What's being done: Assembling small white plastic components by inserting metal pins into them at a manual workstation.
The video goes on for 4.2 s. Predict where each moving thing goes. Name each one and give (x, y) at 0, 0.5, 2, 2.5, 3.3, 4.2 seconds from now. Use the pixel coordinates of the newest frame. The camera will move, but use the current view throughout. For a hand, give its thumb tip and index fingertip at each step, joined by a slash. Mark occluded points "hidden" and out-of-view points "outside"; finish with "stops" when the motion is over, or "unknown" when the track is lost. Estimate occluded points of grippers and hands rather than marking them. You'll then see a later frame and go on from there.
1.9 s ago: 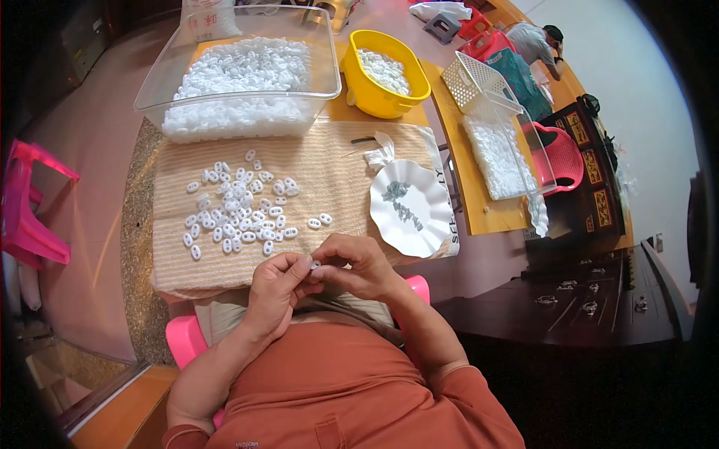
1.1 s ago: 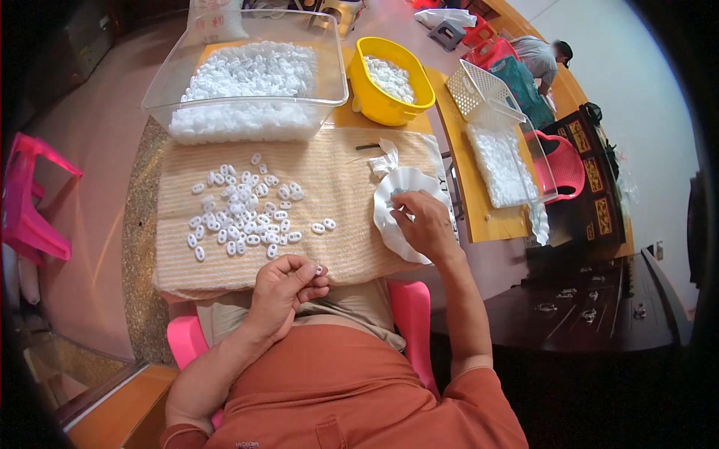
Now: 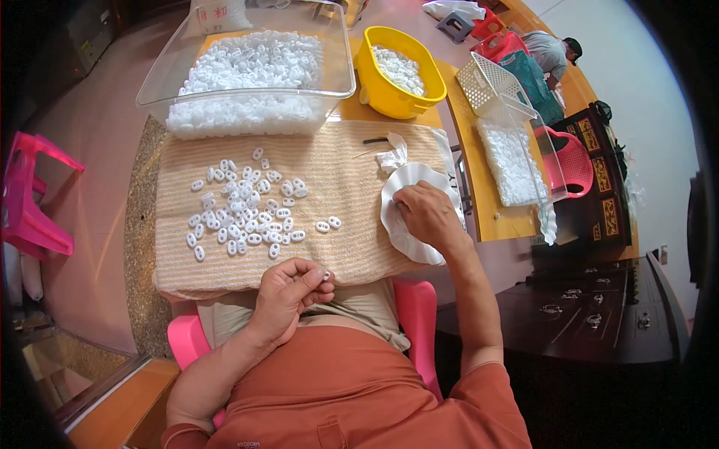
small metal spring pin: hidden (400, 207) (337, 269) (333, 271) hidden hidden
right hand: (403, 203)/(402, 201) (404, 208)/(402, 202) (347, 267)/(344, 265) (342, 270)/(339, 270) (340, 279)/(335, 279) (345, 282)/(343, 277)

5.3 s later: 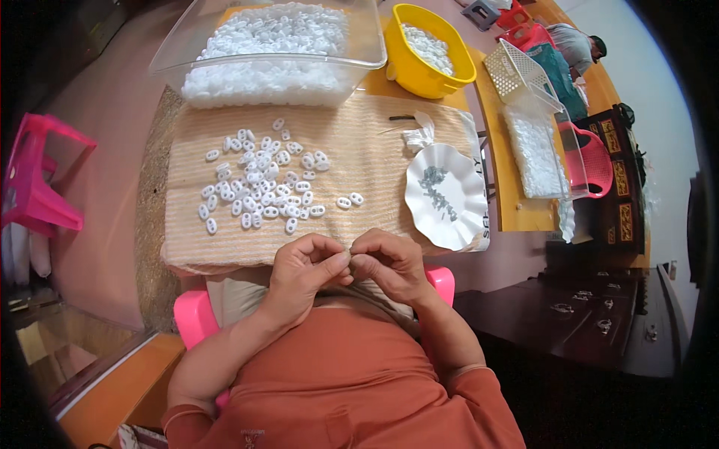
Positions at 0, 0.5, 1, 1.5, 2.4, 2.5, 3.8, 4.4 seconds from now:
right hand: (358, 260)/(354, 256) (360, 252)/(358, 251) (359, 255)/(357, 251) (357, 256)/(356, 255) (361, 253)/(357, 254) (360, 253)/(357, 254) (357, 250)/(353, 250) (349, 235)/(345, 226)

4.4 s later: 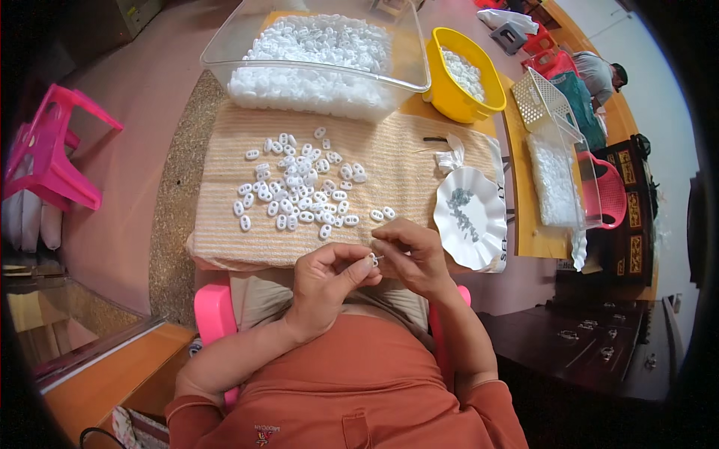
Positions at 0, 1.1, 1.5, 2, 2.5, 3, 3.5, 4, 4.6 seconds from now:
small white plastic insert: (373, 259) (367, 254) (362, 248) (360, 249) (357, 244) (356, 247) (361, 248) (362, 249) hidden
small metal spring pin: (380, 258) (374, 251) (369, 244) (367, 245) (363, 240) (363, 242) (366, 243) (368, 246) hidden
white oval two-hole plastic housing: (351, 220) hidden hidden hidden hidden hidden (384, 229) (378, 238) (377, 241)
left hand: (364, 263)/(367, 253) (359, 258)/(361, 248) (355, 252)/(356, 244) (353, 252)/(354, 244) (348, 247)/(351, 239) (348, 250)/(350, 242) (351, 249)/(353, 242) (354, 251)/(355, 243) unknown
right hand: (380, 246)/(377, 237) (362, 242)/(360, 227) (375, 245)/(365, 234) (383, 242)/(375, 232) (378, 243)/(363, 228) (385, 247)/(371, 222) (387, 241)/(380, 218) (384, 249)/(373, 228) (383, 250)/(371, 234)

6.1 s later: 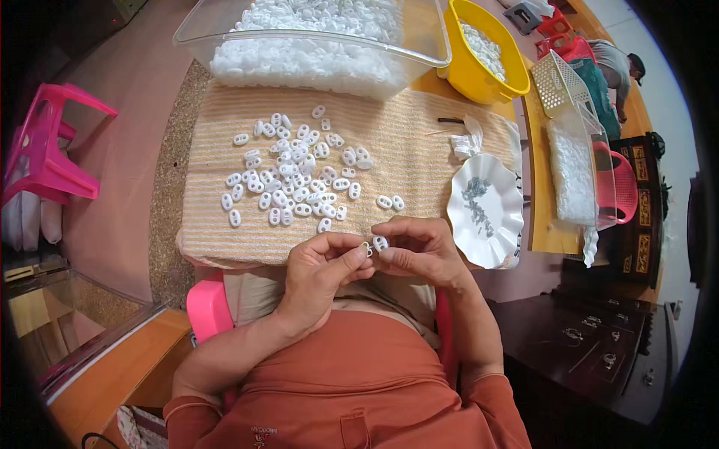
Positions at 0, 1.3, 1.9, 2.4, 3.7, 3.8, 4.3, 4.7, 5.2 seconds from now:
white oval two-hole plastic housing: (380, 244) (377, 248) (377, 249) (377, 251) (379, 257) (379, 257) (379, 259) (374, 263) (375, 257)
left hand: (358, 251)/(361, 242) (361, 253)/(363, 245) (361, 253)/(363, 245) (362, 255)/(364, 246) (360, 261)/(365, 251) (361, 262)/(365, 251) (369, 264)/(363, 256) (368, 264)/(360, 262) (365, 259)/(365, 255)
right hand: (387, 253)/(375, 232) (383, 261)/(370, 236) (383, 263)/(369, 238) (384, 264)/(370, 241) (385, 267)/(372, 246) (385, 268)/(373, 247) (385, 275)/(373, 248) (379, 278)/(368, 253) (381, 270)/(372, 247)

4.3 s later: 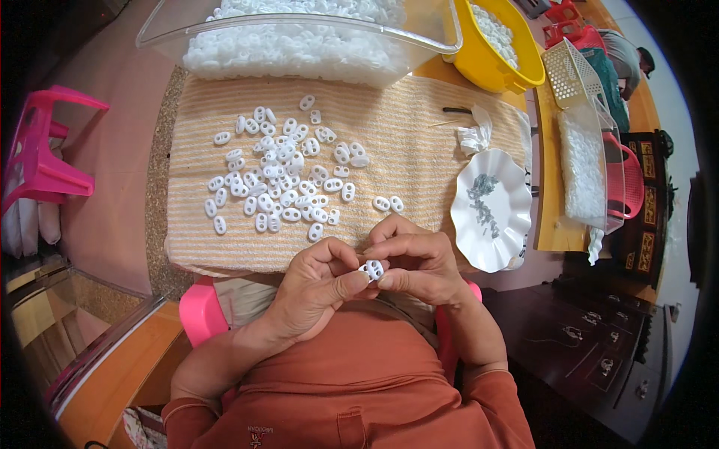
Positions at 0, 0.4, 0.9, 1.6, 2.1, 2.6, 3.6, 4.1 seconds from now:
white oval two-hole plastic housing: (374, 269) (369, 274) (369, 268) (546, 59) hidden hidden hidden hidden
left hand: (362, 275)/(356, 266) (362, 275)/(353, 273) (359, 270)/(359, 265) (365, 264)/(365, 263) (364, 263)/(366, 262) (376, 271)/(374, 268) (356, 257)/(368, 260) (368, 268)/(375, 270)
right hand: (380, 287)/(367, 257) (373, 290)/(362, 263) (376, 282)/(366, 258) (550, 71)/(546, 66) (399, 210)/(395, 190) (347, 219)/(343, 205) (376, 269)/(373, 259) (383, 280)/(386, 270)

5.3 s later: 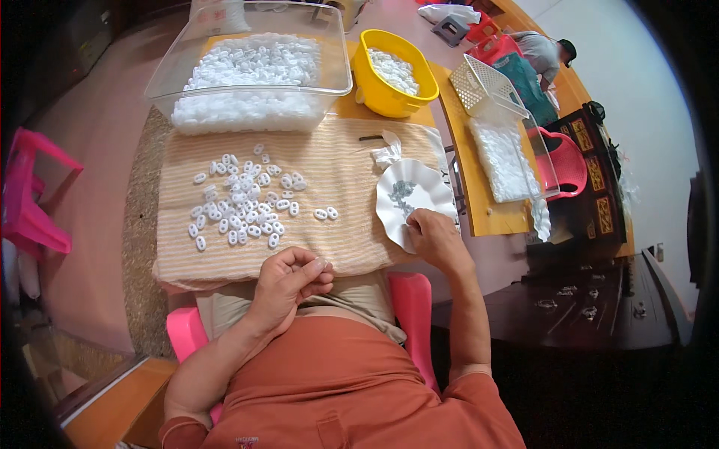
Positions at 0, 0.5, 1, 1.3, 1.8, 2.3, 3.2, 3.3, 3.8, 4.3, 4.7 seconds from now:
small white plastic insert: (328, 266) (325, 262) (326, 263) (324, 261) (319, 256) (318, 254) (322, 260) (322, 261) (324, 263) (323, 264) (322, 258)
small metal spring pin: hidden hidden hidden hidden (350, 247) (340, 253) (328, 260) (328, 260) (328, 262) (327, 263) (329, 257)
left hand: (319, 263)/(318, 262) (317, 260)/(318, 258) (317, 261)/(319, 258) (314, 258)/(317, 257) (311, 258)/(312, 250) (310, 256)/(314, 248) (315, 263)/(317, 253) (315, 264)/(318, 254) (317, 266)/(319, 256) (319, 267)/(320, 258) (316, 262)/(317, 252)
right hand: (414, 226)/(416, 224) (413, 234)/(408, 227) (406, 223)/(407, 220) (393, 227)/(392, 227) (358, 236)/(354, 237) (347, 241)/(343, 242) (333, 254)/(329, 256) (334, 254)/(329, 257) (333, 257)/(329, 260) (330, 262)/(329, 265) (335, 257)/(328, 253)

